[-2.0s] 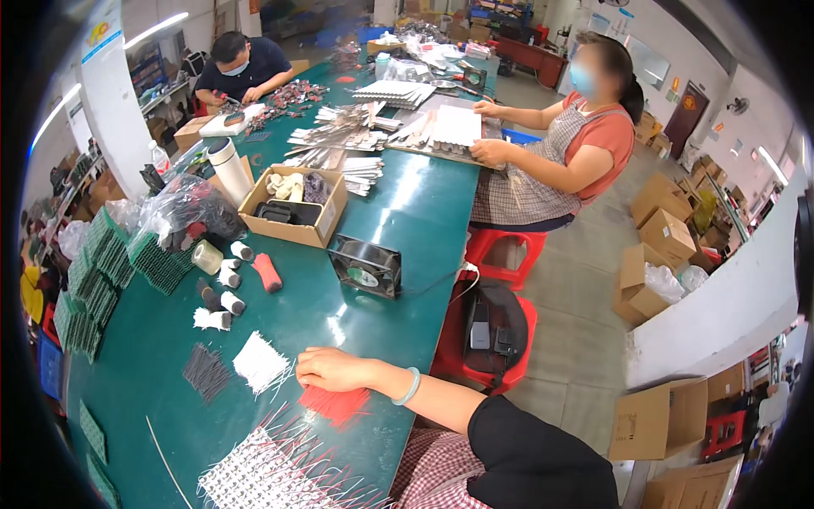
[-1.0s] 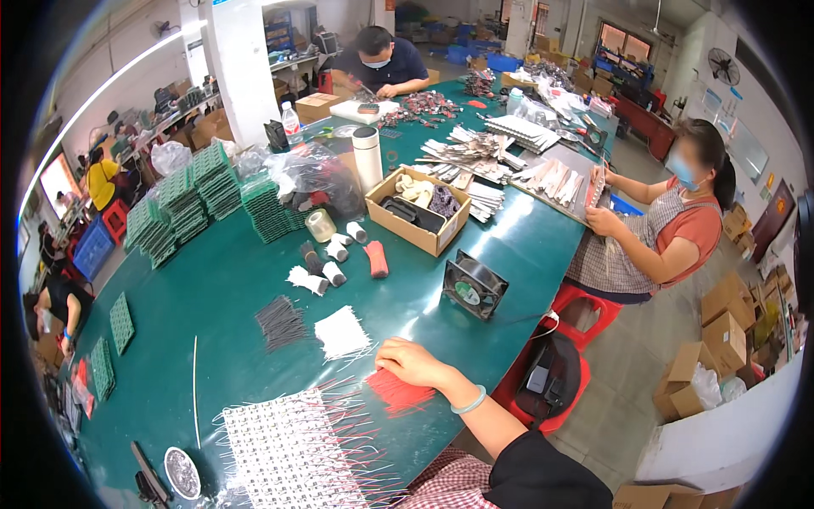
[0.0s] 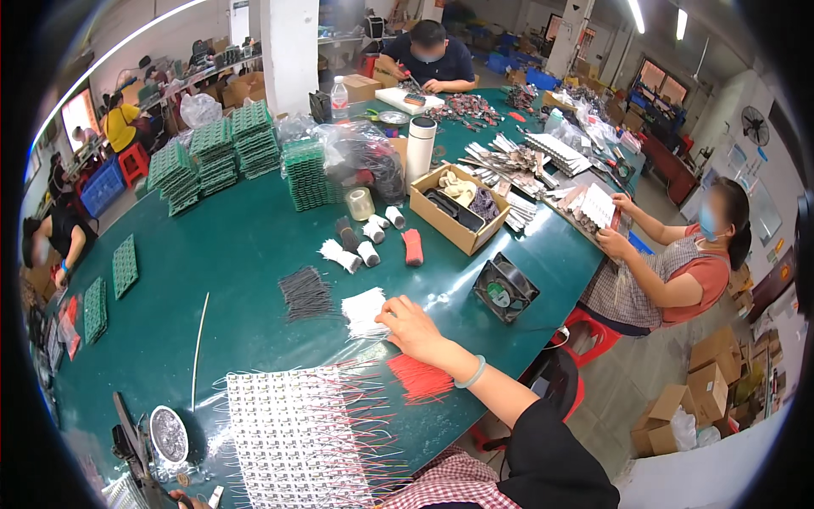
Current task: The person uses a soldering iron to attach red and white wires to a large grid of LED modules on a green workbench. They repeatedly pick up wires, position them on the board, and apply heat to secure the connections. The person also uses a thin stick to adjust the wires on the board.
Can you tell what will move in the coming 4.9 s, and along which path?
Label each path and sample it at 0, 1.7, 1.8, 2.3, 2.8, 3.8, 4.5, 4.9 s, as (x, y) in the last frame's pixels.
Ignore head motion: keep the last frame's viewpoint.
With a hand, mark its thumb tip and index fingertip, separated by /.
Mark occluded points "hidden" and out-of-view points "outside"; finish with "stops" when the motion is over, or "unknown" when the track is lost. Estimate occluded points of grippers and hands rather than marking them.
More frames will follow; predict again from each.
dark green soldering gun: (155, 491) outside outside outside outside (174, 432) (242, 426) (247, 421)
small bunch of red wires: (406, 365) (403, 366) (408, 362) (403, 357) (402, 354) (307, 361) (289, 374) (287, 374)
left hand: (180, 504)/(173, 489) (192, 507)/(183, 493) (191, 505)/(183, 491) outside/(183, 496) (193, 507)/(180, 492) (235, 470)/(216, 450) (290, 449)/(276, 444) (288, 440)/(281, 439)
right hand: (391, 333)/(382, 321) (413, 359)/(413, 354) (412, 358)/(412, 354) (410, 354)/(411, 352) (417, 348)/(411, 345) (340, 351)/(323, 348) (317, 379)/(303, 371) (314, 379)/(302, 372)

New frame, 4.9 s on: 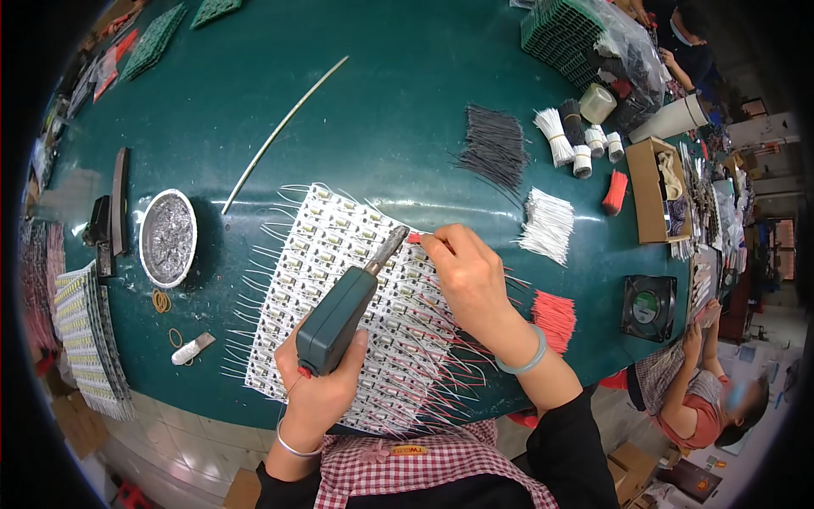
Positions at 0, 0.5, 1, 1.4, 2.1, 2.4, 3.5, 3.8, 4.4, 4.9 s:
dark green soldering gun: (341, 313) (349, 312) (332, 318) (325, 319) (332, 333) (337, 332) (316, 342) (321, 348) (314, 350) (306, 351)
small bunch of red wires: (417, 238) (418, 238) (418, 238) (425, 241) (411, 255) (410, 256) (408, 267) stops
left hand: (362, 333)/(349, 323) (365, 332)/(355, 326) (360, 341)/(342, 325) (354, 342)/(336, 326) (351, 351)/(338, 338) (351, 348)/(341, 341) (344, 361)/(328, 350) (342, 364)/(330, 350) (340, 366)/(327, 355) (336, 366)/(321, 356)
right hand: (437, 258)/(430, 241) (437, 259)/(430, 240) (437, 259)/(430, 243) (447, 262)/(441, 242) (431, 275)/(423, 257) (432, 276)/(423, 255) (430, 286)/(425, 267) (424, 290)/(419, 272) (422, 286)/(413, 267) (426, 283)/(416, 264)

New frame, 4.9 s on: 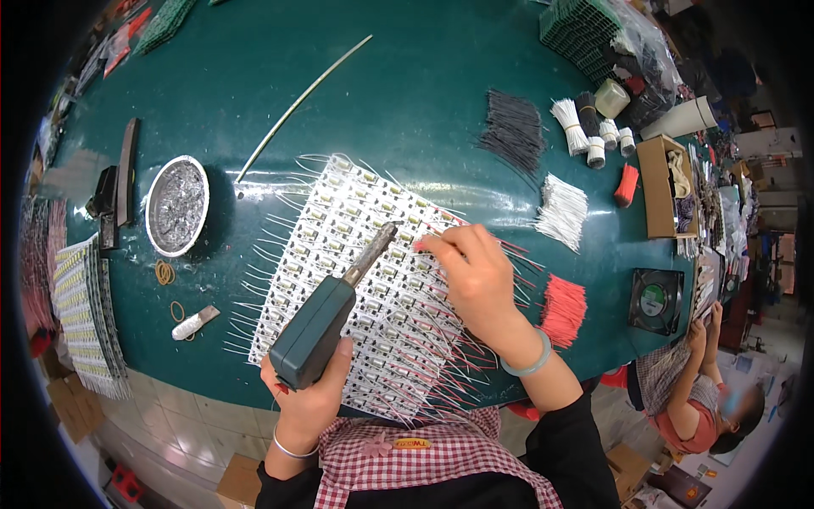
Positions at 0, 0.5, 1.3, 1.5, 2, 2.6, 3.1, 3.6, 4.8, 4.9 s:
dark green soldering gun: (317, 326) (301, 312) (300, 317) (307, 321) (318, 322) (340, 324) (344, 325) (330, 328) (337, 345) (338, 344)
small bunch of red wires: (420, 244) hidden hidden hidden (418, 244) (418, 244) (419, 245) (418, 245) (413, 262) (413, 262)
left hand: (348, 342)/(332, 331) (327, 332)/(301, 313) (325, 338)/(300, 318) (338, 347)/(314, 323) (348, 349)/(327, 320) (358, 341)/(348, 331) (358, 340)/(347, 336) (352, 345)/(340, 326) (351, 360)/(341, 353) (351, 361)/(341, 354)
right hand: (443, 260)/(434, 239) (477, 189)/(483, 185) (462, 202)/(468, 197) (470, 212)/(473, 202) (439, 265)/(427, 243) (437, 270)/(427, 243) (438, 271)/(427, 243) (437, 270)/(427, 244) (430, 284)/(421, 260) (430, 284)/(421, 259)

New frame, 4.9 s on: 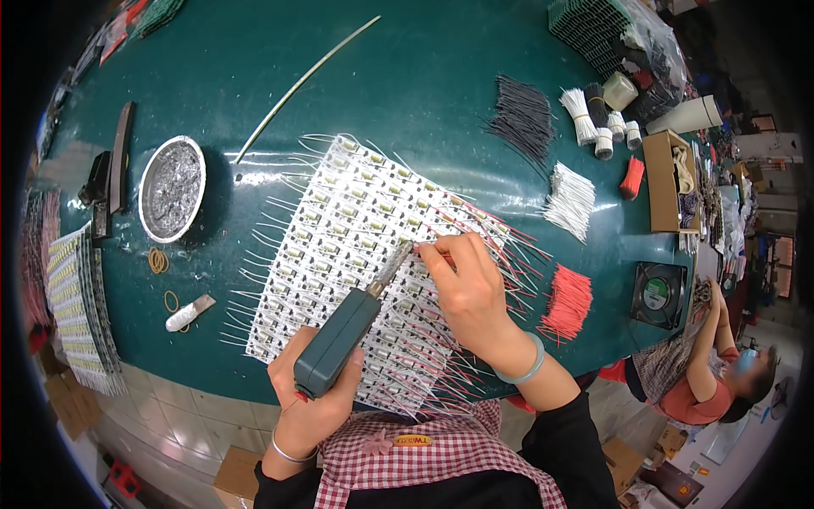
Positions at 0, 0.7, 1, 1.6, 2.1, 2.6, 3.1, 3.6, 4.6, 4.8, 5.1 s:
dark green soldering gun: (341, 335) (343, 336) (303, 345) (265, 359) (341, 336) (328, 343) (314, 352) (325, 356) (318, 361) (315, 364) (318, 371)
small bunch of red wires: (420, 249) (421, 249) (420, 249) (422, 248) (419, 248) (419, 249) (422, 255) (414, 264) (411, 263) (415, 267) (407, 279)
left hand: (354, 352)/(344, 345) (358, 351)/(346, 344) (318, 360)/(292, 341) (292, 366)/(259, 336) (355, 352)/(346, 343) (350, 355)/(340, 341) (341, 362)/(325, 341) (347, 371)/(333, 353) (341, 374)/(329, 354) (340, 376)/(325, 356) (339, 384)/(327, 367)
right hand: (437, 272)/(429, 247) (437, 272)/(429, 246) (437, 271)/(428, 248) (439, 270)/(430, 247) (436, 272)/(428, 247) (437, 272)/(429, 247) (434, 280)/(429, 254) (429, 287)/(419, 262) (431, 287)/(421, 262) (429, 292)/(422, 267) (422, 302)/(414, 279)

